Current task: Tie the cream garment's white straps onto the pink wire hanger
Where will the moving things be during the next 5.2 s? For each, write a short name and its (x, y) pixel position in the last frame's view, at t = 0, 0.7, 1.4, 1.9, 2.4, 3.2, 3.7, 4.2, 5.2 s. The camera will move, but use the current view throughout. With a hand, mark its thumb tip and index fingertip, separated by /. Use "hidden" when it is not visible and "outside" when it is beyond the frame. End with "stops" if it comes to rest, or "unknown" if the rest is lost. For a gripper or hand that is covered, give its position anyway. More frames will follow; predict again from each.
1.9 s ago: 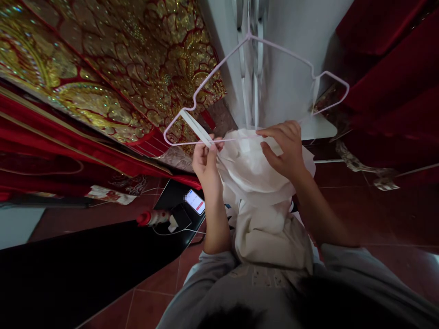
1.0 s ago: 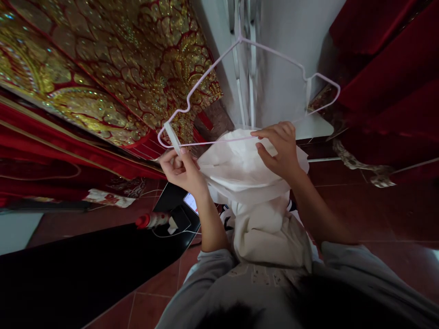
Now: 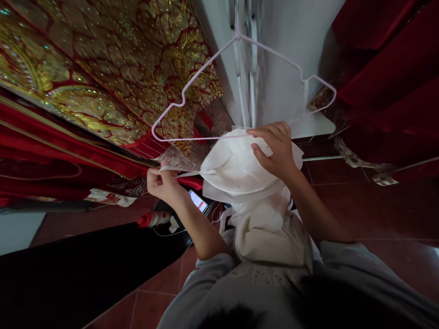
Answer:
pink wire hanger: (241, 96) (245, 95) (250, 95) (245, 93) (248, 92) (251, 91) (253, 90) (253, 91) (243, 95)
left hand: (164, 158)/(166, 178) (206, 137)/(211, 138) (212, 140)/(214, 145) (207, 139)/(206, 143) (208, 138)/(208, 142) (178, 155)/(184, 155) (176, 132)/(169, 121) (194, 117)/(184, 114) (181, 129)/(186, 135)
right hand: (253, 144)/(245, 135) (265, 147)/(259, 132) (290, 133)/(299, 129) (306, 127)/(302, 127) unknown

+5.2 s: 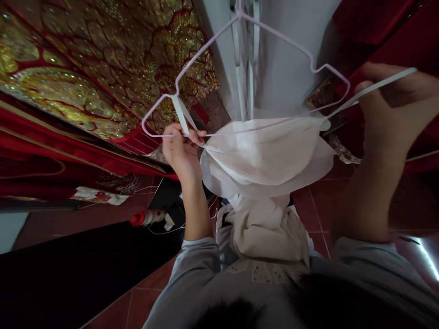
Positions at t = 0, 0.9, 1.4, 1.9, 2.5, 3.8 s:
pink wire hanger: (244, 87) (230, 86) (235, 88) (235, 90) (229, 91) (242, 85)
cream garment with white straps: (266, 183) (259, 183) (256, 182) (254, 178) (252, 176) (255, 184)
left hand: (176, 122)/(182, 130) (173, 120)/(170, 125) (200, 138)/(190, 129) (177, 129)/(182, 127) (99, 128)/(133, 116) (196, 131)/(212, 144)
right hand: (348, 90)/(359, 70) (286, 111)/(291, 82) (250, 135)/(244, 130) (253, 137)/(247, 132) (249, 142)/(243, 133) (277, 132)/(279, 119)

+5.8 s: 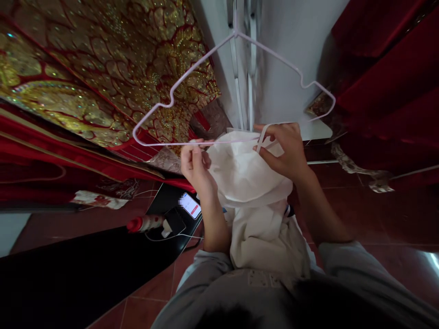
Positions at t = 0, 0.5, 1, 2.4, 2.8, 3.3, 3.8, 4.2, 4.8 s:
pink wire hanger: (235, 99) (232, 95) (245, 97) (245, 97) (247, 96) (249, 98) (247, 98) stops
left hand: (196, 145)/(200, 146) (182, 137)/(162, 123) (221, 141)/(222, 147) (215, 146)/(222, 140) (173, 147)/(157, 132) (178, 134)/(183, 131) (176, 104)/(173, 112) (158, 121)/(165, 120) (173, 127)/(187, 134)
right hand: (254, 146)/(253, 134) (251, 146)/(250, 145) (251, 149)/(251, 139) (257, 143)/(252, 138) (260, 142)/(254, 138) (264, 140)/(259, 140) (261, 145)/(255, 138) (303, 108)/(305, 94) (354, 75)/(394, 16)

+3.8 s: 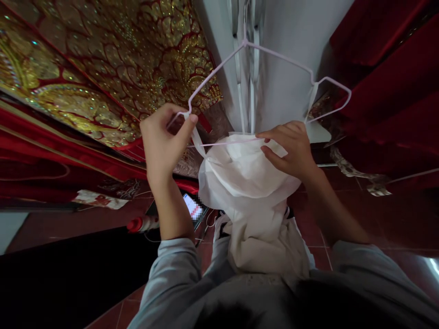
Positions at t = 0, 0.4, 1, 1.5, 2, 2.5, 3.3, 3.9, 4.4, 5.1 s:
left hand: (183, 106)/(179, 114) (165, 122)/(172, 122) (179, 128)/(191, 135) (197, 135)/(199, 140) (206, 151)/(210, 149) (200, 146)/(197, 152) (220, 155)/(216, 150) (178, 142)/(186, 138) (186, 139)/(196, 148) (187, 138)/(196, 149)
right hand: (263, 147)/(257, 141) (303, 113)/(305, 100) (351, 83)/(386, 32) (267, 143)/(265, 128) (261, 148)/(258, 137) (264, 146)/(260, 139) (267, 144)/(262, 138) (263, 148)/(269, 126) (304, 127)/(340, 89) (298, 117)/(322, 84)

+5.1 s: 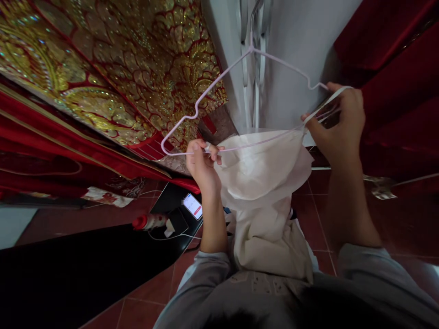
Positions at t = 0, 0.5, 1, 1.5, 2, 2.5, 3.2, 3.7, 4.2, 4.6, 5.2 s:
cream garment with white straps: (263, 194) (262, 195) (261, 197) (258, 196) (254, 198) (253, 198) (259, 199) (261, 195) (264, 196) stops
left hand: (197, 137)/(204, 148) (186, 129)/(193, 143) (191, 132)/(197, 144) (198, 146)/(193, 143) (180, 150)/(122, 130) (198, 121)/(172, 106) (180, 134)/(193, 144) (189, 136)/(196, 139) (191, 137)/(197, 141) (200, 139)/(203, 143) (213, 155)/(204, 142)
right hand: (302, 119)/(326, 86) (319, 103)/(311, 103) (296, 116)/(310, 81) (267, 149)/(262, 145) (268, 145)/(264, 144) (269, 146)/(266, 146) (316, 119)/(313, 111) (317, 105)/(349, 62) (349, 101)/(372, 82) (283, 139)/(284, 127) (272, 134)/(274, 111)

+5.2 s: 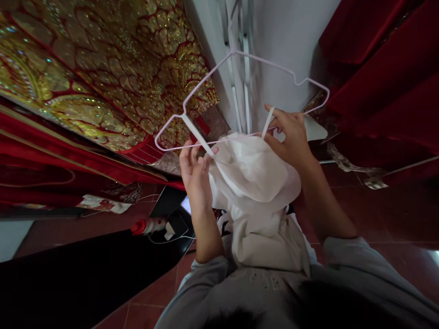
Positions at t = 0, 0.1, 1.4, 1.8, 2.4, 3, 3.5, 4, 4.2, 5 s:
pink wire hanger: (239, 104) (242, 104) (241, 103) (247, 105) (244, 107) (242, 107) (235, 106) (240, 105) (243, 104) (247, 98)
cream garment with white straps: (258, 195) (256, 195) (250, 194) (259, 194) (260, 194) (257, 195) (246, 197) (252, 194) (251, 192) (244, 194)
left hand: (204, 156)/(195, 144) (206, 160)/(203, 151) (189, 139)/(190, 144) (197, 143)/(199, 146) (195, 142)/(197, 148) (194, 142)/(196, 148) (184, 136)/(190, 147) (182, 133)/(189, 143) (184, 134)/(190, 144) (188, 129)/(180, 130)
right hand: (261, 132)/(262, 109) (260, 133)/(263, 110) (321, 114)/(343, 87) (314, 124)/(367, 82) (296, 129)/(321, 93) (297, 133)/(319, 102) (322, 132)/(331, 101) unknown

